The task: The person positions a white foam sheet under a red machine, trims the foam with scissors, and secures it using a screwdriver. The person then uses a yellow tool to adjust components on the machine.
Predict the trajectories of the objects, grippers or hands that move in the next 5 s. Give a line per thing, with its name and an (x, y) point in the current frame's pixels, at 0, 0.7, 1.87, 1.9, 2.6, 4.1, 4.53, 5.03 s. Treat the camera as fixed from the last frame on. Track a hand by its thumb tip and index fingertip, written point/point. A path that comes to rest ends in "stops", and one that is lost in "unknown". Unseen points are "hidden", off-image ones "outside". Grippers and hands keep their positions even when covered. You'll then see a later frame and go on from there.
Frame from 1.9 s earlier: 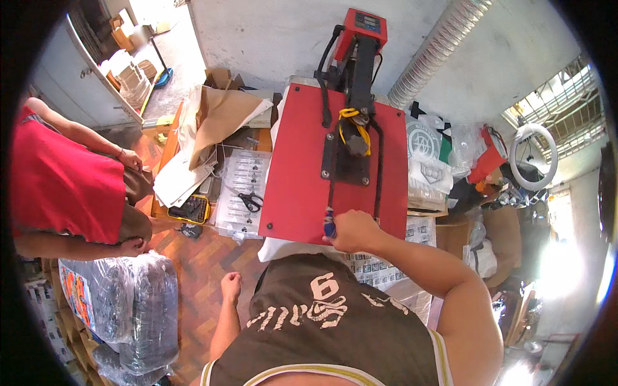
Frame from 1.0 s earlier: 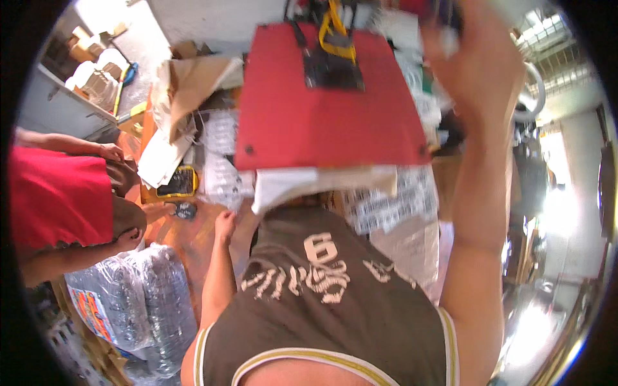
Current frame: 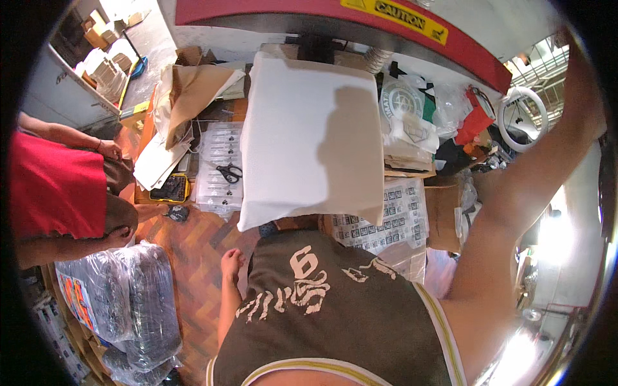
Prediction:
white foam sheet: (313, 140) (318, 153) (313, 162) (309, 163) (310, 146) (305, 184) (304, 199) (308, 204)
left hand: (235, 249)/(237, 248) (214, 202)/(223, 195) (205, 210)/(206, 202) (205, 211)/(205, 203) (210, 205)/(215, 199) (245, 90)/(242, 91) (243, 98)/(240, 101) (245, 101)/(241, 105)
right hand: (553, 113)/(541, 105) (388, 214)/(385, 210) (394, 222)/(391, 218) (396, 222)/(394, 219) (391, 215)/(386, 208) (368, 115)/(372, 118) (374, 129)/(378, 134) (379, 136)/(383, 143)

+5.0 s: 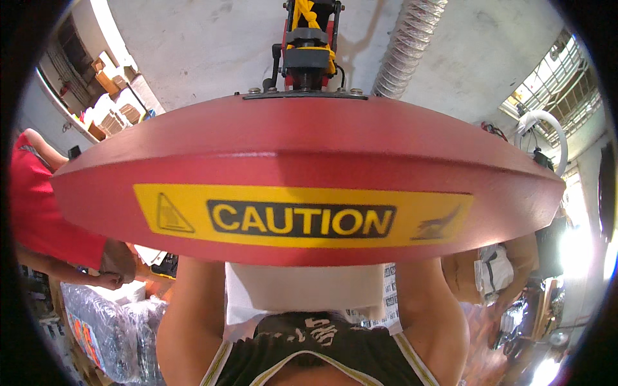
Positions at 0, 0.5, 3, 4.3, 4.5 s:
red heat press lid with handle: (307, 176) (307, 176) (285, 233) (295, 234) (295, 234)
white foam sheet: (307, 288) (283, 310) stops
left hand: (230, 181)/(228, 185) (222, 310)/(228, 315) (220, 320)/(221, 321) (208, 292)/(224, 295) (220, 301)/(250, 301)
right hand: (379, 212)/(385, 217) (394, 313)/(386, 318) unknown

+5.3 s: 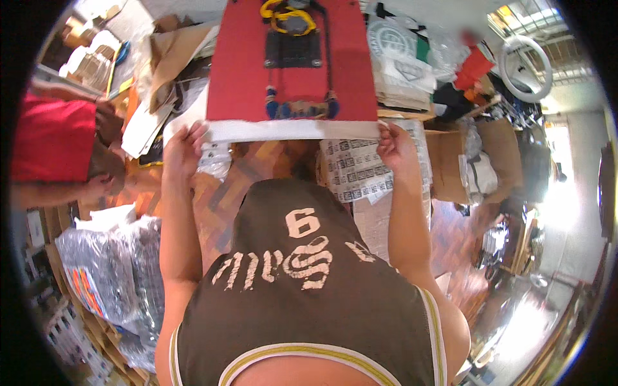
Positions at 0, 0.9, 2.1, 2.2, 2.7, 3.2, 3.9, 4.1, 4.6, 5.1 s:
white foam sheet: (293, 130) (351, 145) (284, 155) (286, 154) (296, 161) (290, 147) stops
left hand: (182, 127)/(194, 126) (137, 151)/(147, 144) (233, 151)/(240, 145) (212, 148)/(218, 140) (152, 172)/(152, 165) (173, 144)/(173, 138) (209, 143)/(206, 139) (206, 132)/(203, 133) (208, 130)/(203, 126) (210, 130)/(202, 116)
right hand: (388, 125)/(384, 126) (405, 151)/(403, 145) (335, 158)/(329, 144) (354, 149)/(353, 136) (421, 157)/(421, 157) (400, 137)/(398, 135) (384, 142)/(390, 139) (381, 129)/(386, 131) (377, 133)/(381, 135) (377, 130)/(384, 115)

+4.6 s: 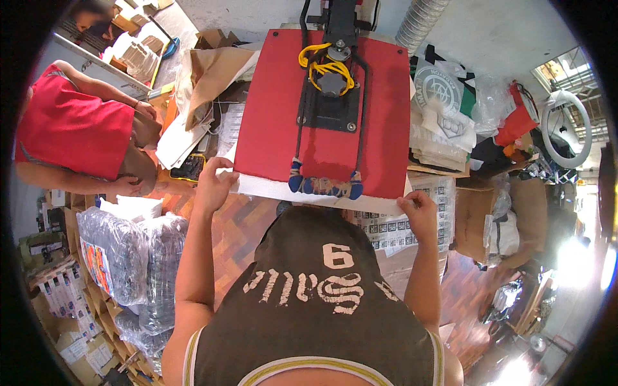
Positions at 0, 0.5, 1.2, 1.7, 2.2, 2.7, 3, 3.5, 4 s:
white foam sheet: (317, 198) (316, 194) (325, 199) (321, 196) (314, 195) (271, 172) stops
pile of brown and white paper sheets: (205, 98) (205, 98) (205, 98) (205, 98) (205, 98) (205, 98) (205, 98) (192, 111) (181, 100)
left hand: (236, 173)/(231, 168) (236, 174)/(230, 159) (255, 186)/(254, 173) (248, 182)/(243, 177) (220, 181)/(218, 174) (217, 173)/(219, 171) (238, 148)/(240, 147) (185, 167)/(180, 159) (179, 116)/(181, 108)
right hand: (401, 201)/(406, 202) (401, 198)/(411, 183) (398, 208)/(406, 194) (398, 200)/(406, 199) (403, 208)/(411, 201) (422, 194)/(423, 191) (364, 225)/(366, 224) (347, 224)/(349, 222) (325, 206)/(327, 203)

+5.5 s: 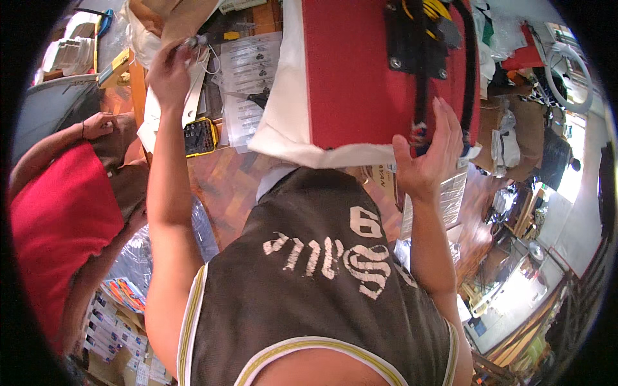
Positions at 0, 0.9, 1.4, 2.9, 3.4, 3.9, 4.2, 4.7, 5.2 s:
white foam sheet: (288, 130) (295, 120) (292, 125) (321, 145) stops
yellow and black screwdriver: (188, 48) (415, 172) (401, 162) (354, 154) (352, 148) (362, 140) (352, 145) (357, 147) (337, 159)
left hand: (184, 48)/(183, 43) (321, 180)/(323, 179) (317, 185)/(319, 184) (351, 158)/(348, 126) (349, 158)/(345, 121) (336, 152)/(337, 120) (342, 154)/(344, 120) (340, 160)/(350, 125) (340, 154)/(338, 123)
right hand: (398, 133)/(438, 103) (409, 169)/(412, 162) (380, 162)/(391, 155) (364, 190)/(363, 179) (369, 185)/(387, 166) (361, 177)/(381, 147) (358, 185)/(370, 155) (366, 181)/(381, 170) (371, 188)/(384, 176)

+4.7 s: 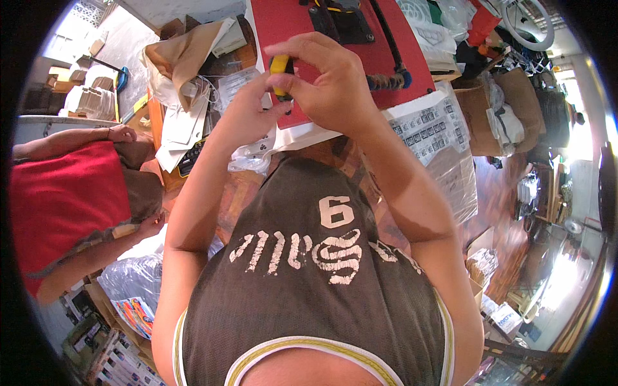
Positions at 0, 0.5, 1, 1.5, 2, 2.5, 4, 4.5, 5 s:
yellow and black screwdriver: (281, 75) (271, 89) (287, 75) (277, 82) (281, 80) (290, 81) (475, 79) (465, 75) (469, 74)
left hand: (290, 107)/(287, 78) (288, 102)/(281, 81) (291, 104)/(291, 75) (287, 107)/(289, 82) (285, 102)/(280, 77) (286, 116)/(281, 108) (408, 131)/(414, 114) (416, 110)/(420, 104) (416, 106)/(421, 102)
right hand: (278, 78)/(272, 56) (283, 81)/(280, 62) (283, 73)/(276, 37) (267, 91)/(256, 57) (279, 79)/(263, 49) (279, 79)/(276, 56) (491, 70)/(498, 66) (477, 68)/(483, 60) (462, 71)/(472, 58)

